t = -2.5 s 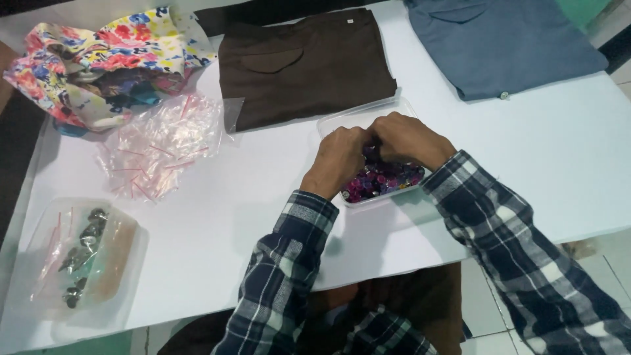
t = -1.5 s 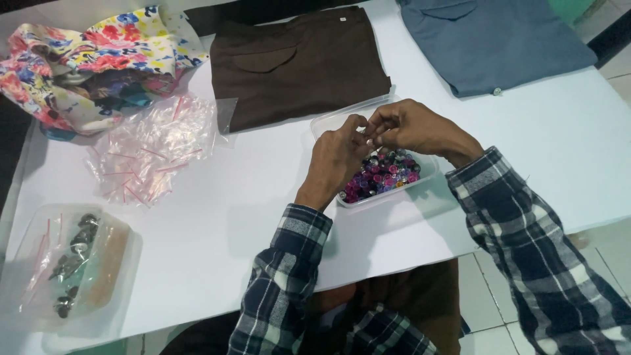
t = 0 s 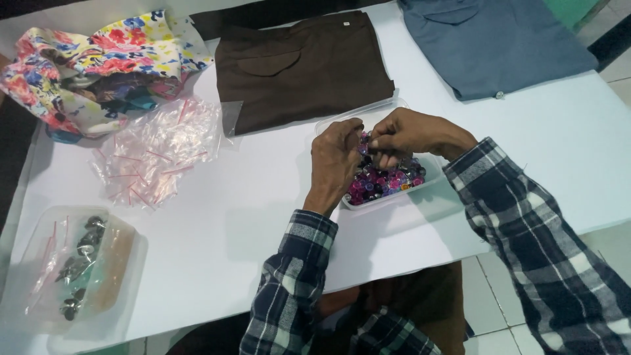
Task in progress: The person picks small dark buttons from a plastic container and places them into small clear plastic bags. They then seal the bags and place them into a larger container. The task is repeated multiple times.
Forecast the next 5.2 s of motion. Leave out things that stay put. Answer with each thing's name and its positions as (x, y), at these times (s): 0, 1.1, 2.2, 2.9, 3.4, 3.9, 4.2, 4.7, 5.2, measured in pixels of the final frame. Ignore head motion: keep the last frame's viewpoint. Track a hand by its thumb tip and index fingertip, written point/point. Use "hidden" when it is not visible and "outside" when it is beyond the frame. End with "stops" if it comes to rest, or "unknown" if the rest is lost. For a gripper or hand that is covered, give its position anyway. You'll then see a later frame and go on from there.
small dark round button: hidden (299, 153) (280, 191) stops
small dark round button: hidden (310, 151) hidden (290, 191) stops
left hand: (356, 135)/(361, 121) (303, 159)/(301, 143) (350, 148)/(360, 139) (364, 137)/(368, 137) (366, 137)/(374, 138) stops
right hand: (373, 146)/(363, 153) (315, 154)/(301, 137) (384, 151)/(380, 146) (385, 141)/(388, 144) (387, 142)/(380, 138) (400, 143)/(387, 133) stops

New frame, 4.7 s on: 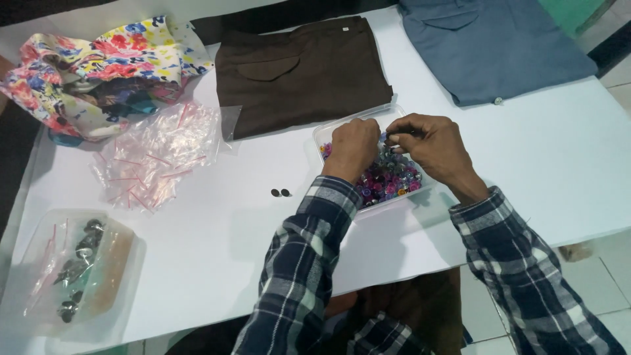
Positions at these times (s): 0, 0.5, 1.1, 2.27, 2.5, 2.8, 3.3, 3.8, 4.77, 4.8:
small dark round button: hidden hidden hidden (373, 131) (331, 120) (278, 198) (282, 207) stops
small dark round button: (388, 135) (389, 136) (391, 134) (381, 129) (370, 130) (297, 207) (292, 206) stops
left hand: (368, 139)/(371, 141) (368, 142)/(370, 142) (379, 132)/(384, 128) (366, 128)/(374, 132) (330, 121)/(329, 119) (269, 199)/(267, 193) (282, 209)/(273, 195) (366, 161)/(375, 161) (366, 154)/(378, 143) (367, 151)/(380, 138)
right hand: (393, 140)/(385, 129) (394, 144)/(386, 133) (396, 141)/(386, 129) (386, 129)/(382, 126) (371, 131)/(366, 126) (300, 213)/(295, 207) (300, 216)/(293, 203) (408, 163)/(398, 157) (393, 148)/(390, 148) (392, 147)/(388, 149)

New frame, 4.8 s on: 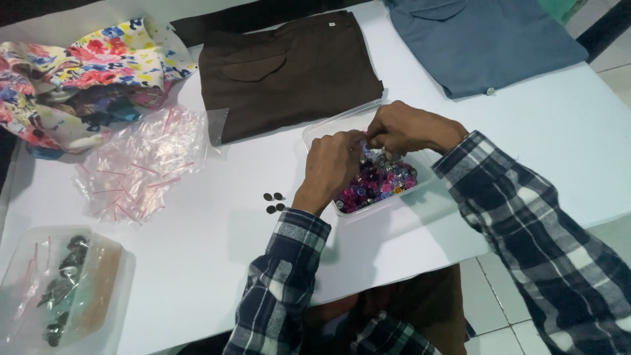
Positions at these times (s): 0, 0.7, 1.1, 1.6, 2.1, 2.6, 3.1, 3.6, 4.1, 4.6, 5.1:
left hand: (351, 151)/(364, 138) (353, 144)/(363, 135) (351, 144)/(360, 136) (349, 149)/(359, 144) (356, 149)/(358, 138) (358, 146)/(364, 135) (356, 144)/(361, 133) (354, 140)/(361, 134) (353, 139)/(356, 131) (351, 132)/(357, 125) (353, 129)/(358, 121)
right hand: (375, 146)/(372, 148) (387, 145)/(381, 138) (381, 143)/(379, 139) (379, 142)/(379, 139) (373, 143)/(362, 146) (370, 142)/(359, 142) (388, 128)/(382, 124) (383, 136)/(379, 138) (383, 138)/(375, 136) (372, 136)/(369, 138) (375, 125)/(372, 120)

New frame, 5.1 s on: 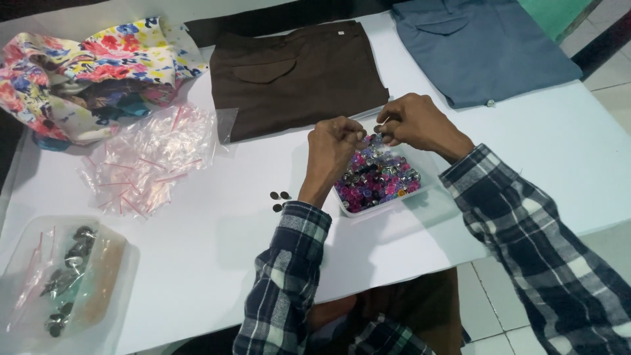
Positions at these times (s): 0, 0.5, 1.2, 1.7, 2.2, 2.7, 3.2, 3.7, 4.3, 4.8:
right hand: (381, 132)/(377, 127) (384, 146)/(378, 146) (375, 142)/(369, 142) (378, 132)/(372, 127) (375, 139)/(367, 134) (402, 154)/(391, 153) (397, 150)/(384, 150) (405, 165)/(390, 169) (405, 153)/(396, 151) (393, 154)/(389, 150)

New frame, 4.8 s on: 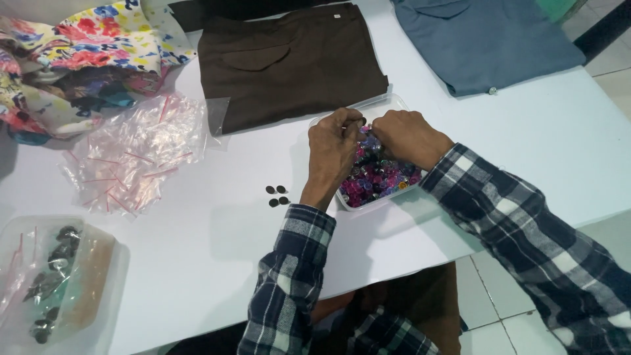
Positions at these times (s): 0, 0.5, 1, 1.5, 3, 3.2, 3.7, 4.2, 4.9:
small dark round button: (362, 120) (361, 121) (362, 120) (361, 121) (363, 124) (367, 123) (361, 113) (274, 213) (274, 212)
small dark round button: hidden hidden hidden hidden hidden (376, 125) (368, 113) (293, 210) (284, 208)
left hand: (357, 126)/(364, 116) (356, 125)/(363, 115) (355, 124)/(362, 116) (355, 126)/(363, 115) (357, 127)/(365, 117) (359, 127)/(367, 118) (358, 116)/(362, 105) (269, 217)/(268, 213) (271, 217)/(265, 206)
right hand: (390, 143)/(386, 139) (381, 135)/(376, 138) (386, 145)/(384, 141) (400, 141)/(395, 138) (381, 136)/(372, 128) (384, 128)/(374, 124) (371, 118)/(361, 110) (296, 216)/(285, 211) (289, 211)/(283, 201)

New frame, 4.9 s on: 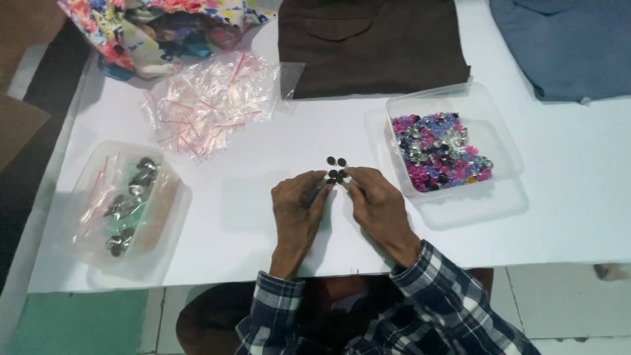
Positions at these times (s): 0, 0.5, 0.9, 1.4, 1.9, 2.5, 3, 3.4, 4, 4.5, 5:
left hand: (328, 185)/(325, 173) (430, 144)/(441, 139) (433, 140)/(441, 139) (425, 137)/(437, 130) (447, 131)/(457, 114) (436, 128)/(447, 120) (434, 126)/(446, 118) (430, 129)/(442, 124) (431, 131)/(443, 127) (448, 130)/(457, 117) (448, 122)/(454, 115)
right hand: (349, 183)/(346, 171) (484, 137)/(475, 134) (466, 136)/(463, 140) (455, 142)/(458, 136) (470, 126)/(453, 122) (454, 142)/(457, 134) (479, 126)/(465, 124) (471, 122)/(459, 119) (461, 141)/(454, 135) (465, 133)/(453, 125) (478, 157)/(461, 154)

